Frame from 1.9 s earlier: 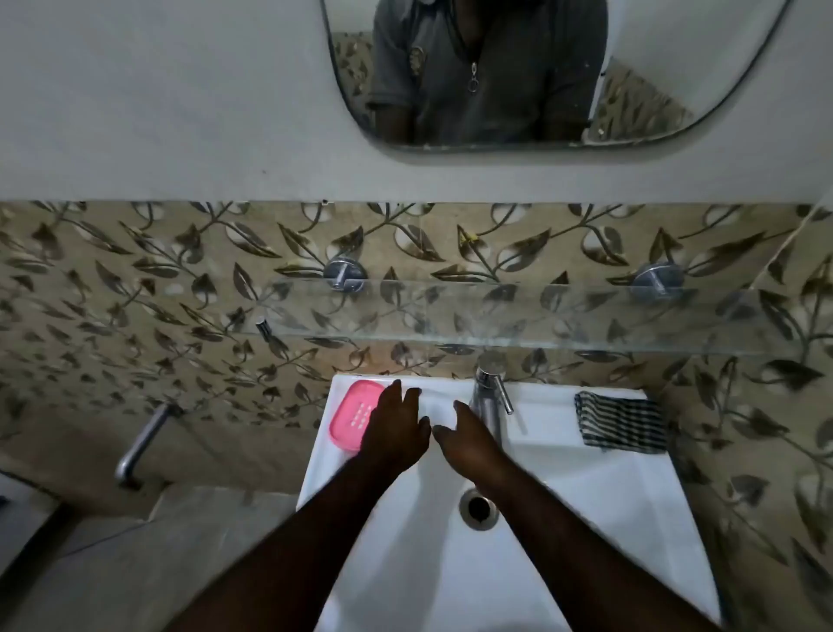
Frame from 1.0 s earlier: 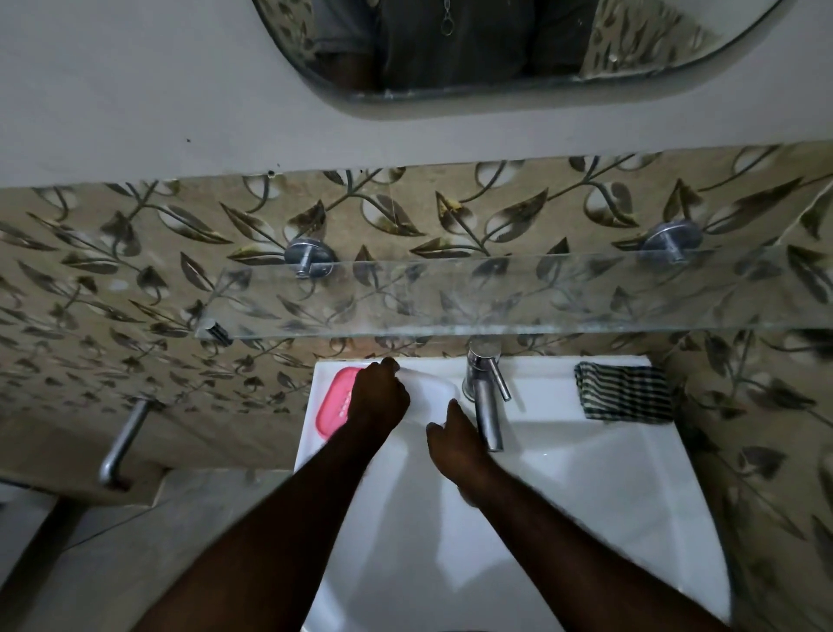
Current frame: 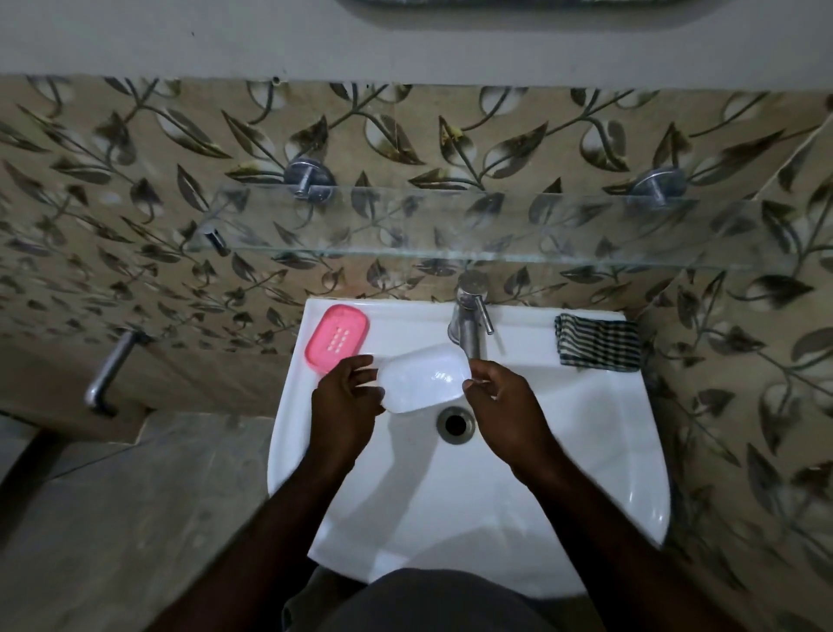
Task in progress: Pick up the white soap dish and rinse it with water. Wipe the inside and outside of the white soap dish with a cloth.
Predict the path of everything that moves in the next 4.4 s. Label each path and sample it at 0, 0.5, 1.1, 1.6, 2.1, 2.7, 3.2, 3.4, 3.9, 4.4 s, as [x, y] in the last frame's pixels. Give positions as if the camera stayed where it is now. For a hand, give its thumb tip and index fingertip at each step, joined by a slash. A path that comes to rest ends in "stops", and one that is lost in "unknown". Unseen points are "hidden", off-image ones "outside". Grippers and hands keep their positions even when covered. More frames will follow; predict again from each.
white soap dish: [423, 378] [431, 364] [423, 361] [420, 348] [410, 332] [399, 333] [388, 383] [395, 418] [386, 398] [403, 413]
left hand: [375, 393]/[374, 362] [390, 355]/[403, 320] [373, 355]/[386, 337] [381, 361]/[371, 337] [362, 339]/[372, 332] [361, 316]/[377, 324] [376, 378]/[381, 381] [389, 402]/[388, 408] [369, 388]/[385, 384] [393, 429]/[412, 397]
right hand: [467, 383]/[463, 364] [460, 406]/[461, 393] [453, 366]/[467, 389] [475, 337]/[477, 359] [463, 335]/[464, 342] [463, 345]/[454, 340] [453, 407]/[449, 396] [472, 445]/[471, 436] [455, 448]/[466, 439] [474, 439]/[471, 421]

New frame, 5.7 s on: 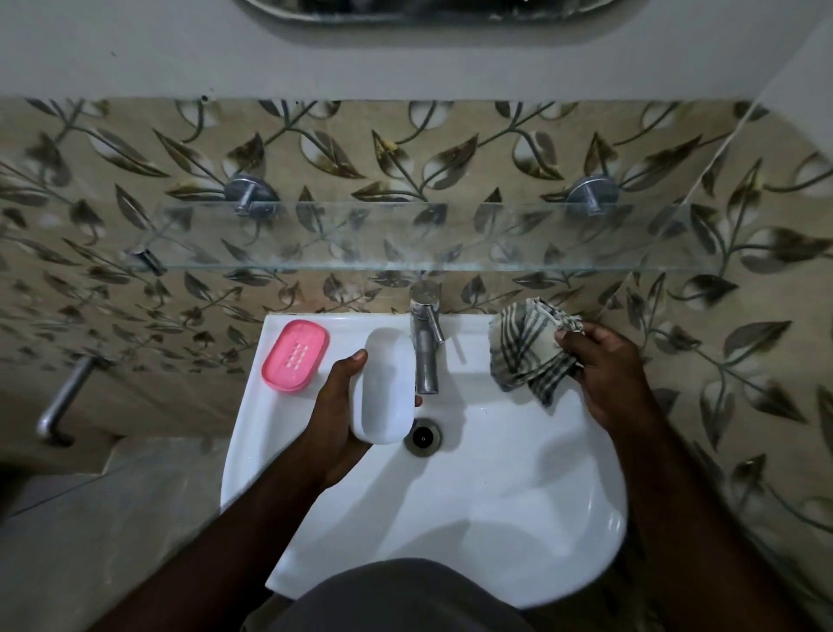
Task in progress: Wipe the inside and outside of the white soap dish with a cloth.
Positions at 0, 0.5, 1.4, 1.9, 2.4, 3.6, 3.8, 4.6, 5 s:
white soap dish: [384, 386] [387, 385] [387, 378] [369, 402] [334, 360] [331, 395] [344, 330] [328, 341] [320, 364]
checkered cloth: [531, 347] [492, 367] [450, 409] [444, 392] [414, 403] [305, 371] [287, 383] [276, 369] [273, 349]
left hand: [371, 356]/[406, 362] [360, 342]/[416, 344] [375, 343]/[426, 353] [358, 367]/[399, 367] [318, 329]/[372, 332] [331, 330]/[375, 341] [318, 309]/[371, 345] [309, 308]/[363, 327] [303, 306]/[355, 319]
right hand: [554, 338]/[551, 328] [521, 315]/[484, 299] [436, 406]/[450, 378] [455, 397]/[440, 374] [416, 392]/[402, 378] [331, 350]/[312, 335] [290, 358]/[298, 363] [289, 333]/[290, 341] [285, 316]/[281, 322]

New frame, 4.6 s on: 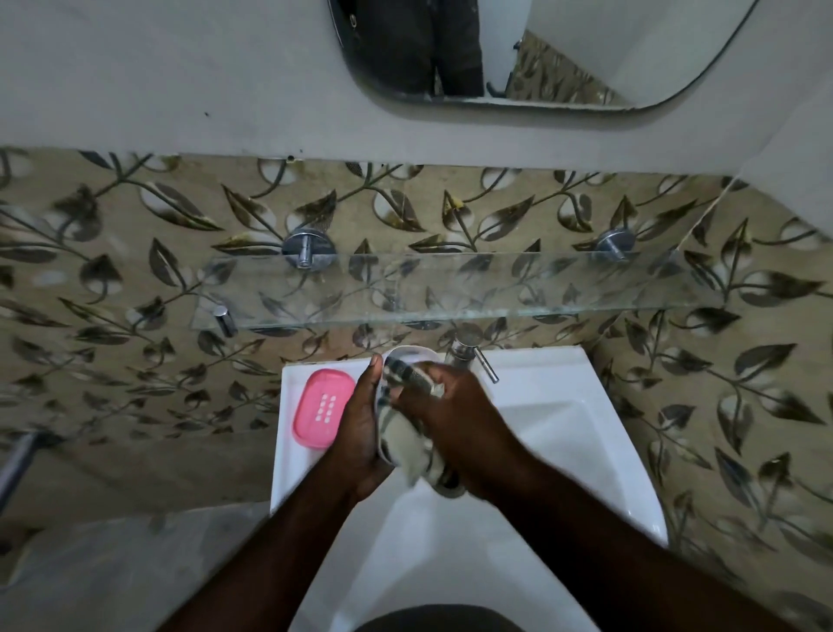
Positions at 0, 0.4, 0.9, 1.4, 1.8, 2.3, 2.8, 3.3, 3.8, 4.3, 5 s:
white soap dish: [406, 391] [403, 415] [390, 388] [399, 390] [398, 392] [397, 388] [392, 387] [398, 402] [401, 399] [398, 382] [394, 384]
checkered cloth: [411, 427] [411, 409] [398, 459] [399, 447] [404, 458] [411, 463] [400, 444] [407, 450] [412, 474] [417, 444] [408, 442]
left hand: [387, 359]/[436, 374] [381, 357]/[431, 366] [361, 360]/[417, 372] [356, 356]/[409, 362] [357, 359]/[405, 365] [367, 358]/[412, 369] [359, 346]/[387, 353] [373, 360]/[397, 367] [376, 355]/[397, 363] [376, 348]/[411, 354] [394, 370]/[413, 365]
right hand: [392, 387]/[390, 396] [388, 371]/[385, 377] [375, 438]/[387, 446] [385, 446]/[387, 449] [394, 448]/[403, 463] [386, 437]/[404, 451] [406, 448]/[387, 434] [414, 461]/[390, 453] [404, 461]/[394, 467] [405, 432]/[405, 435] [400, 449]/[380, 440]

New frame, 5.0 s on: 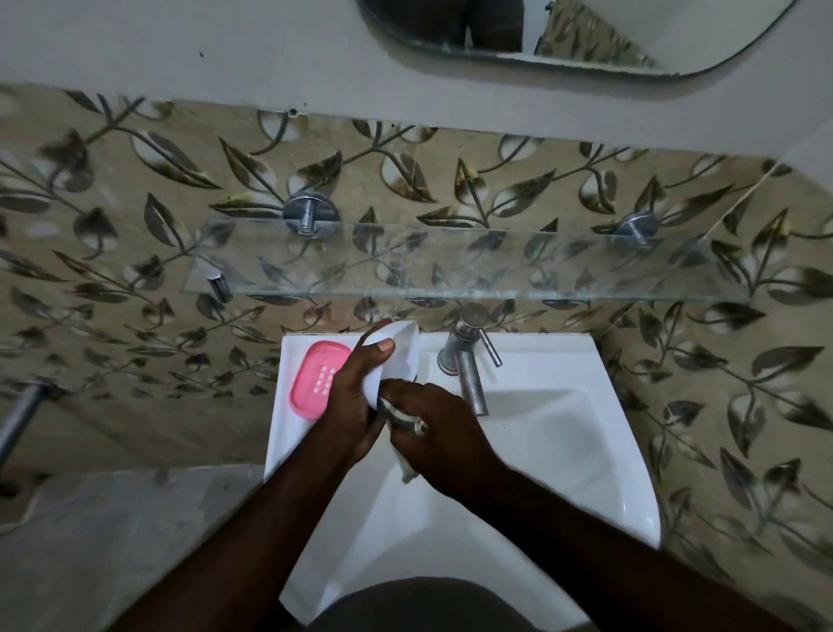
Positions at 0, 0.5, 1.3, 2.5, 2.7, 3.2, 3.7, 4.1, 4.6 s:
white soap dish: [393, 362] [393, 376] [388, 349] [391, 381] [390, 386] [402, 392] [400, 393] [406, 398] [399, 371]
checkered cloth: [404, 422] [417, 403] [408, 421] [403, 426] [441, 421] [396, 413] [418, 451] [416, 402] [400, 429]
left hand: [393, 348]/[414, 343] [397, 356]/[413, 344] [368, 323]/[406, 330] [365, 329]/[399, 346] [361, 332]/[396, 345] [373, 340]/[421, 377] [379, 342]/[411, 357] [395, 338]/[438, 364] [369, 323]/[416, 343]
right hand: [395, 428]/[375, 418] [420, 417]/[392, 384] [395, 405]/[392, 403] [431, 432]/[393, 417] [437, 415]/[419, 404] [413, 424]/[386, 421] [405, 423]/[406, 447] [405, 376]/[402, 382] [395, 421]/[379, 416]

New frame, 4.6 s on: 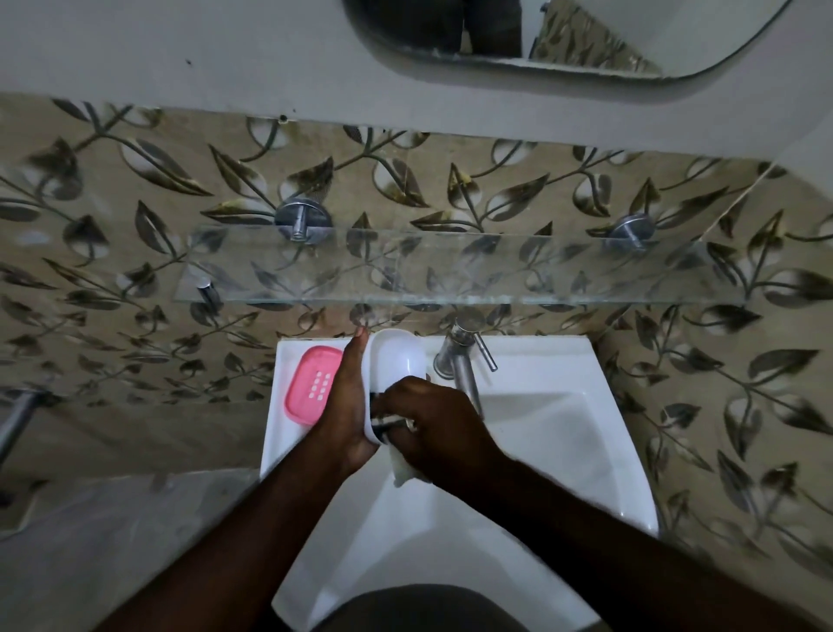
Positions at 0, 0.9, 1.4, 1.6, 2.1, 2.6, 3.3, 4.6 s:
white soap dish: [393, 377] [398, 362] [392, 376] [399, 376] [409, 388] [405, 423] [404, 401] [393, 405]
checkered cloth: [394, 437] [402, 419] [408, 440] [410, 387] [422, 437] [417, 417] [449, 429] [461, 451]
left hand: [363, 329]/[410, 349] [371, 325]/[421, 349] [368, 319]/[398, 335] [384, 320]/[428, 340] [392, 330]/[419, 344] [401, 357]/[440, 370] [423, 349]/[408, 360] [375, 361]/[426, 376]
right hand: [389, 428]/[373, 423] [389, 381]/[388, 390] [387, 403]/[404, 419] [401, 354]/[405, 364] [415, 407]/[417, 416] [410, 372]/[407, 381] [408, 406]/[412, 381] [426, 418]/[424, 405]

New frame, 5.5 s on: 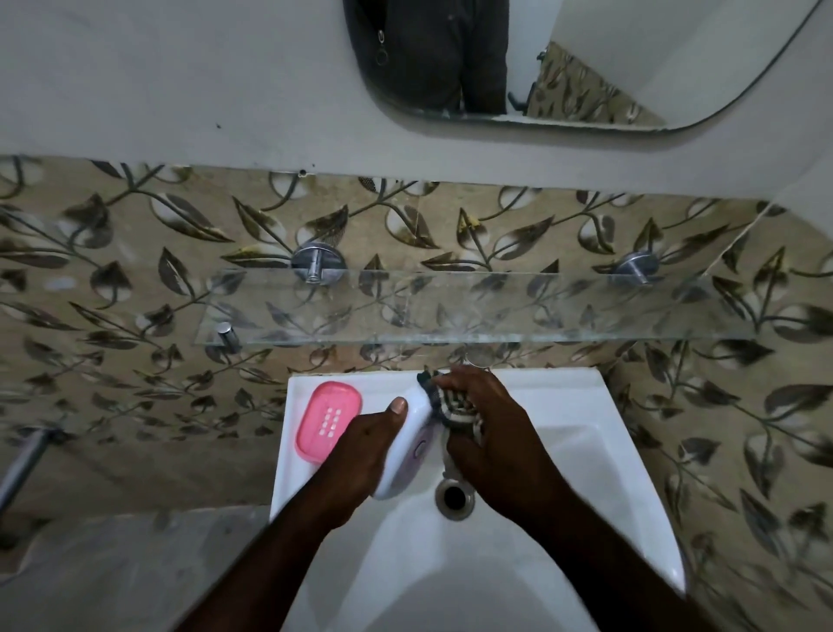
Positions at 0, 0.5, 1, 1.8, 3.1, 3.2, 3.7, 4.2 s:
white soap dish: [406, 440] [407, 447] [400, 428] [401, 431] [364, 427] [361, 426] [364, 433] [372, 467]
checkered cloth: [453, 407] [425, 411] [430, 401] [453, 443] [407, 413] [392, 435] [384, 454] [402, 444]
left hand: [406, 400]/[432, 422] [408, 401]/[435, 431] [402, 384]/[424, 423] [374, 380]/[404, 384] unknown
right hand: [461, 430]/[431, 376] [439, 430]/[413, 381] [438, 415]/[406, 361] [439, 426]/[418, 374] [428, 439]/[394, 382] [416, 466]/[379, 405] [415, 478]/[367, 428] [417, 460]/[380, 417]

